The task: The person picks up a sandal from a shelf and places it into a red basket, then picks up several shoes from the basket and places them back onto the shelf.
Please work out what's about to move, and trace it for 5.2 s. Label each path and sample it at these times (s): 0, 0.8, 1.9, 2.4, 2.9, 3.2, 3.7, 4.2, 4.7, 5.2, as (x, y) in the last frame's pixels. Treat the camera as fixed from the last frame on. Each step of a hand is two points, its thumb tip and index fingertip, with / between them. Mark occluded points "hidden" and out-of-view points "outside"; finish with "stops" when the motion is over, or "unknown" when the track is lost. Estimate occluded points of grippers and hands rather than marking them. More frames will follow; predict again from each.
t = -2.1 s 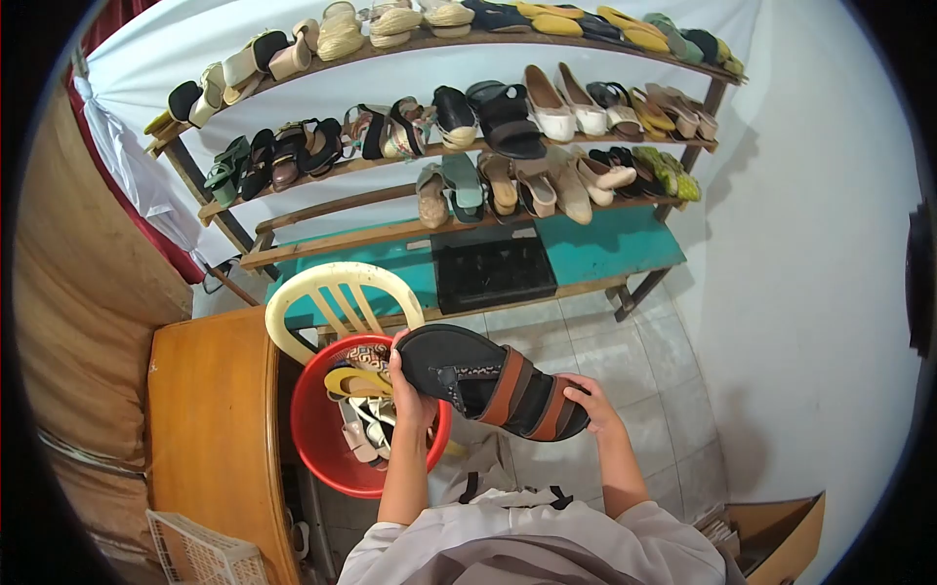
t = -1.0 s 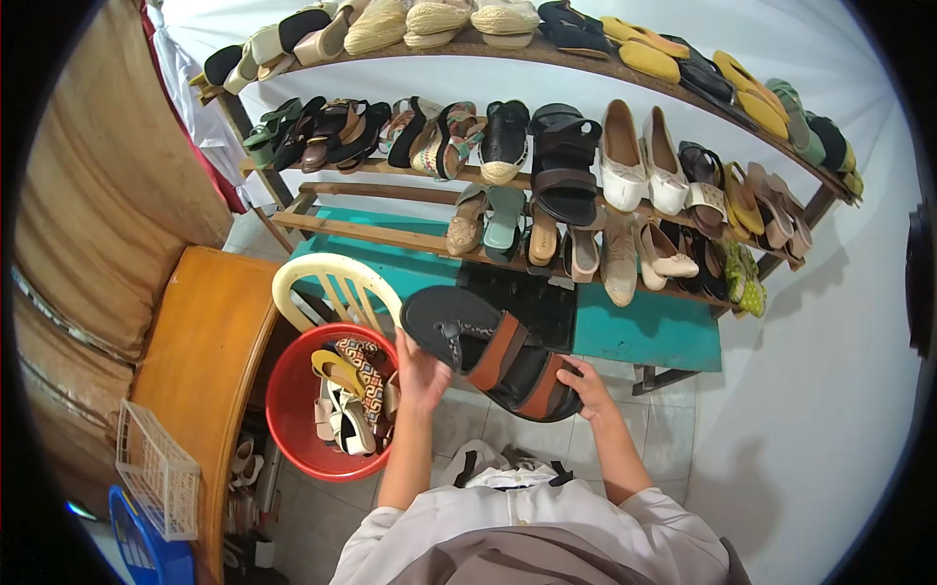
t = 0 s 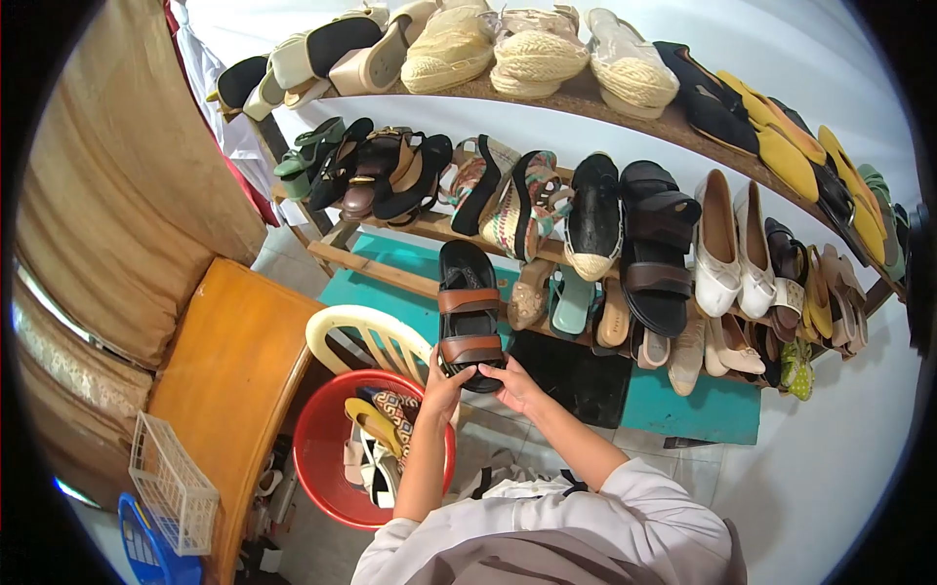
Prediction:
black sandals with brown straps: (470, 314) (479, 287) (485, 276) stops
white heeled sandals: (381, 471) (381, 471) (381, 471) (381, 471) (381, 471) (381, 471) (381, 471) (380, 461) (380, 462) (326, 464)
left hand: (473, 368)/(445, 341) (468, 306)/(460, 285) (469, 424)/(463, 417) (412, 517)/(411, 517) (365, 530)/(365, 530) (309, 504)/(310, 506) (291, 498)/(293, 499) (281, 490)/(282, 490) (273, 483)/(275, 484) (273, 466)/(282, 460)
right hand: (481, 365)/(482, 352) (479, 307)/(484, 305) (507, 406)/(501, 404) (467, 523)/(468, 524) (407, 524)/(409, 528) (356, 509)/(357, 512) (356, 480)/(384, 466) (363, 485)/(383, 466) (367, 480)/(386, 462) (312, 498)/(320, 470)

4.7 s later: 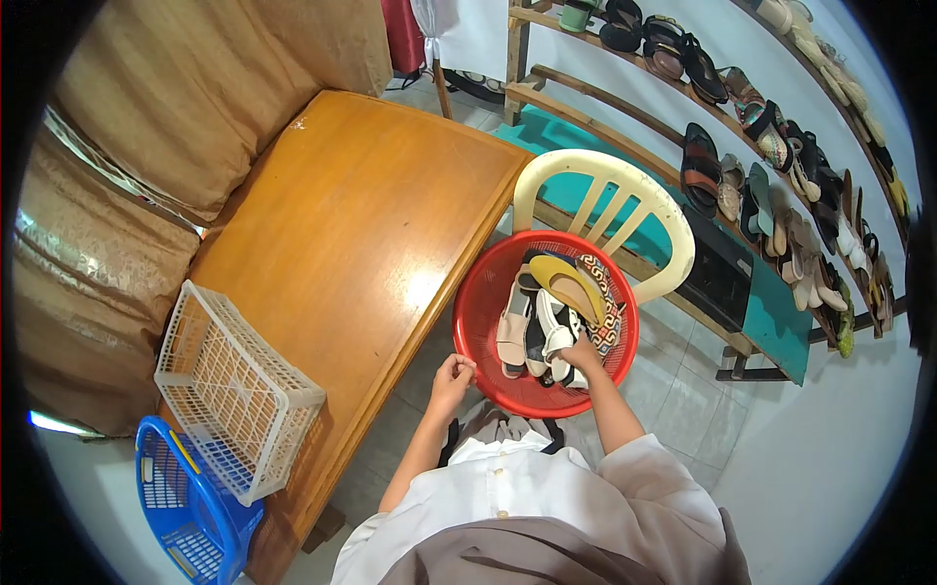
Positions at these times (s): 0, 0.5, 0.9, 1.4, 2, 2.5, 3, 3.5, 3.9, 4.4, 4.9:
white heeled sandals: (558, 336) (541, 333) (553, 315) (558, 326) (599, 337) (670, 356) (752, 373) (745, 328) (744, 242) (708, 191) (690, 147)
left hand: (473, 364)/(473, 366) (506, 335)/(496, 328) (552, 318)/(534, 297) (575, 332)/(552, 300) (625, 350)/(607, 316) (682, 370)/(675, 332) (761, 382)/(752, 355) (759, 332)/(745, 311) (760, 278)/(734, 243) (722, 222)/(705, 217) (698, 156)/(688, 156)
right hand: (564, 355)/(581, 334) (559, 375)/(553, 338) (549, 373)/(573, 314) (567, 405)/(574, 338) (605, 378)/(615, 344) (695, 372)/(679, 354) (769, 415)/(762, 375) (749, 368)/(747, 330) (749, 278)/(737, 265) (718, 218)/(703, 212) (696, 153)/(682, 148)

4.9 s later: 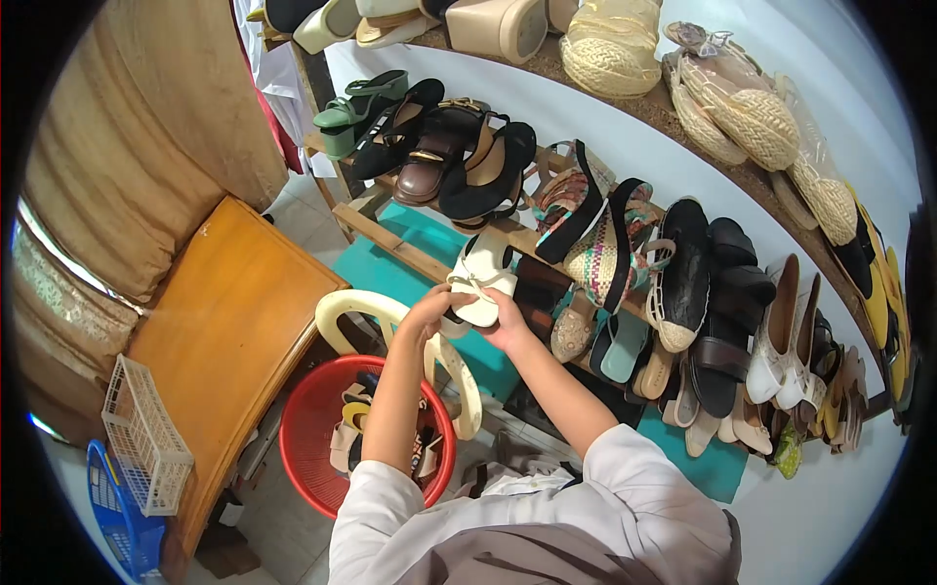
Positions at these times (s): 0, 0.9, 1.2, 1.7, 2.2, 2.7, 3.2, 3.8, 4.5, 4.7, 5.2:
left hand: (474, 296)/(475, 291) (483, 273)/(478, 268) (482, 274)/(479, 268) (474, 271)/(477, 269) (438, 349)/(432, 345) (410, 455)/(404, 453) (421, 517)/(413, 515) (389, 557)/(385, 557) (328, 471)/(323, 469) (350, 476)/(343, 478) (368, 470)/(366, 474)
right hand: (484, 287)/(471, 281) (494, 267)/(489, 267) (503, 273)/(494, 268) (492, 287)/(488, 283) (494, 355)/(494, 343) (493, 471)/(492, 463) (492, 542)/(492, 532) (455, 577)/(456, 569) (343, 511)/(345, 504) (335, 509)/(339, 502) (346, 518)/(350, 512)

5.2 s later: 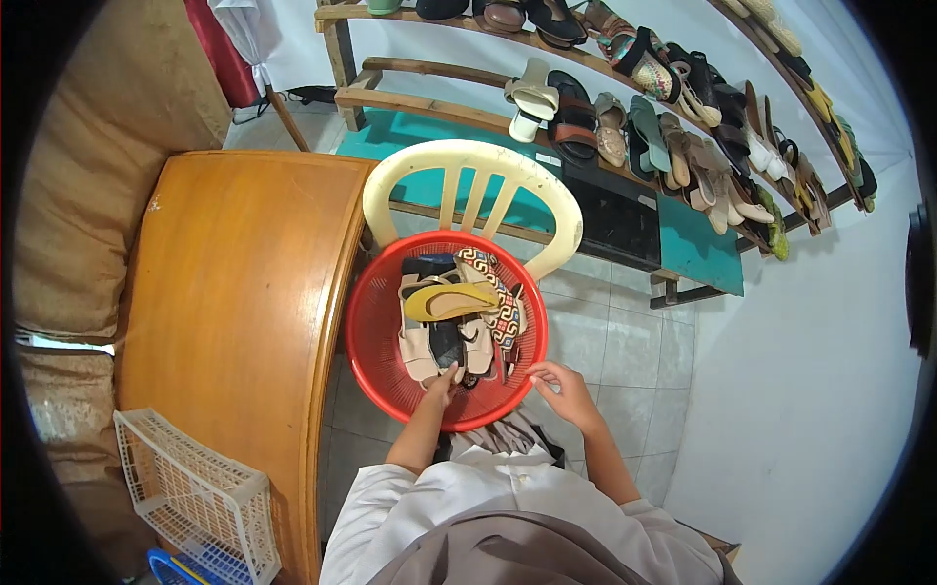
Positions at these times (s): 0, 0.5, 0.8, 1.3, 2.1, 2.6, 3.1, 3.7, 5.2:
black espadrille with cream toe: (447, 345) (430, 349) (418, 373) (432, 364) (427, 366) (417, 406) (388, 400) (443, 340) (488, 362)
black strappy shoe: hidden hidden (446, 370) (446, 370) (440, 342) (432, 355) (437, 394) (492, 383) (535, 401)
left hand: (456, 363)/(452, 372) (429, 360)/(433, 367) (410, 391)/(415, 394) (433, 382)/(431, 383) (431, 390)/(429, 390) (420, 440)/(410, 412) (368, 464)/(363, 410) (441, 428)/(433, 373) (461, 435)/(451, 377)
right hand: (535, 380)/(533, 371) (506, 384)/(503, 375) (494, 382)/(491, 372) (474, 378)/(469, 373) (446, 340)/(449, 348) (437, 373)/(438, 376) (457, 398)/(452, 379) (476, 398)/(471, 358) (501, 348)/(518, 312)

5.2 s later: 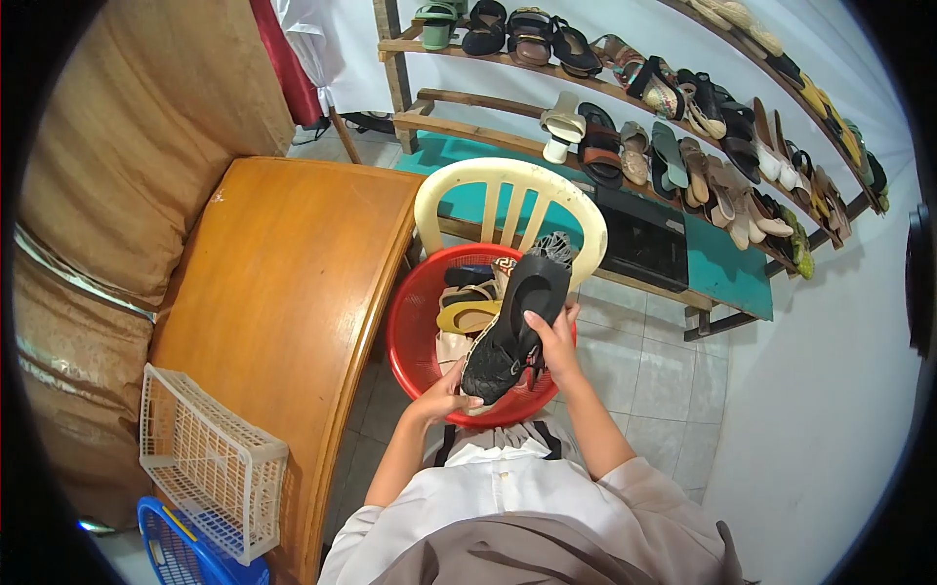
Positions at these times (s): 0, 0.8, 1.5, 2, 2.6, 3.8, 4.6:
black espadrille with cream toe: (512, 333) (610, 292) (620, 228) (556, 160) (517, 119) (522, 123) (526, 120)
black strappy shoe: (539, 314) (636, 275) hidden hidden hidden hidden hidden
left hand: (482, 407)/(479, 355) (592, 365)/(579, 321) (633, 282)/(614, 275) (564, 196)/(547, 201) (511, 131)/(491, 137) (515, 129)/(501, 133) (559, 270)/(561, 274)
right hand: (523, 318)/(542, 293) (656, 256)/(655, 239) (634, 226)/(620, 224) (574, 186)/(560, 173) (521, 127)/(517, 120) (524, 136)/(531, 129) (586, 232)/(584, 230)

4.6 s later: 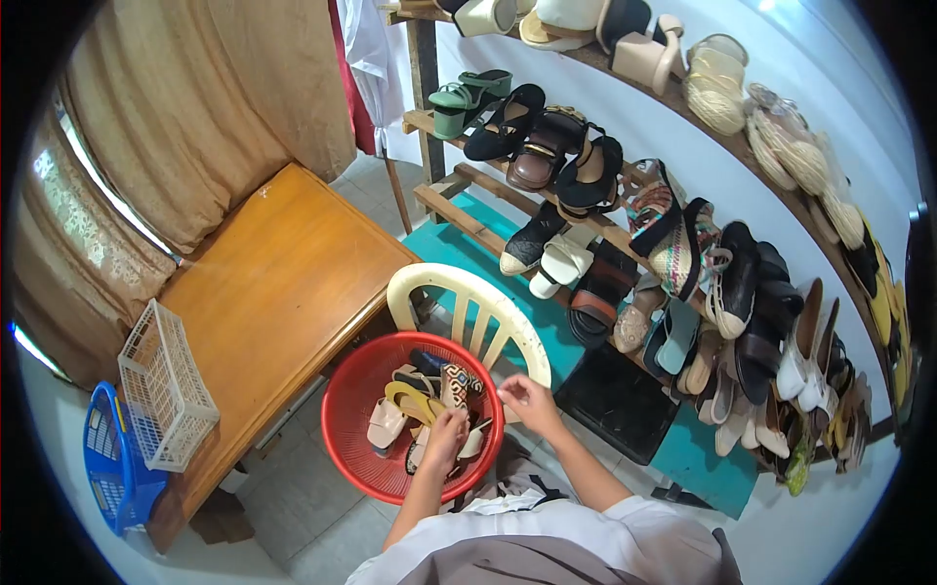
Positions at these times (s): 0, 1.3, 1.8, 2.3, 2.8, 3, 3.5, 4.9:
mustard yellow flats: (414, 402) (414, 402) (414, 402) (414, 402) (414, 402) (410, 400) (401, 411) (329, 441)
geometric patterned flats: (455, 388) (455, 388) (455, 388) (455, 388) (455, 388) (455, 388) (455, 388) (447, 410)
left hand: (463, 413)/(464, 417) (450, 554)/(450, 557) (385, 518)/(385, 521) (331, 445)/(333, 449) (320, 448)/(322, 450) (313, 451)/(314, 454) (319, 454)/(321, 458) (324, 454)/(326, 439)
right hand: (500, 394)/(502, 390) (485, 569)/(488, 564) (424, 535)/(428, 532) (402, 477)/(405, 475) (444, 420)/(465, 412) (420, 417)/(440, 402) (406, 430)/(418, 419) (432, 434)/(444, 432)

